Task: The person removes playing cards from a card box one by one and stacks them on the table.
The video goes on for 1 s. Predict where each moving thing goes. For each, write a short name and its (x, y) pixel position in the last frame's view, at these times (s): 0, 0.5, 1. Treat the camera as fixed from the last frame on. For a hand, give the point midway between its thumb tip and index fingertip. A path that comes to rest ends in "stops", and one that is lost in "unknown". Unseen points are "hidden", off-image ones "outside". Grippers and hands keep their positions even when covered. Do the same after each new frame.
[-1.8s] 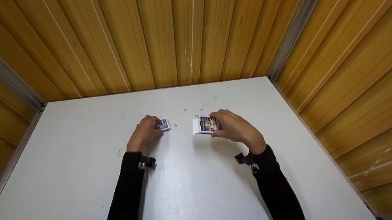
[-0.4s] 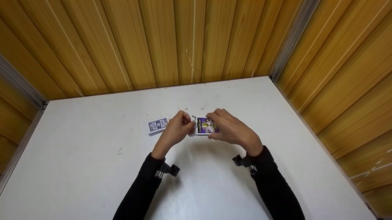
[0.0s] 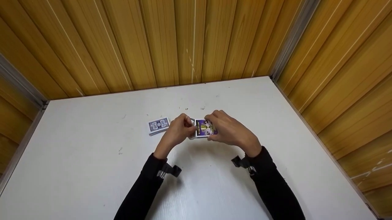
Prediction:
left hand: (197, 129) (196, 126) (188, 120)

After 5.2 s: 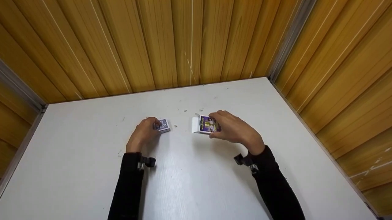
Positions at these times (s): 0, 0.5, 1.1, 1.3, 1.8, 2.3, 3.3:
left hand: (163, 131) (163, 132) (163, 132) (163, 131) (163, 132) (163, 132) (193, 124)

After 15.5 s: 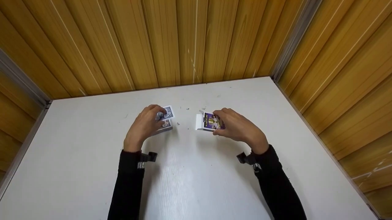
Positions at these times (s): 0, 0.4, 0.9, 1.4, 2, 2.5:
blue-backed playing card: (165, 114) (163, 116) (163, 119) (163, 121) stops
left hand: (168, 120) (165, 123) (164, 125) stops

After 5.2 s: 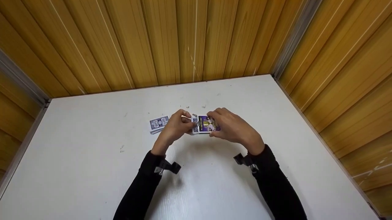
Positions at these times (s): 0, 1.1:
left hand: (197, 124) (199, 133)

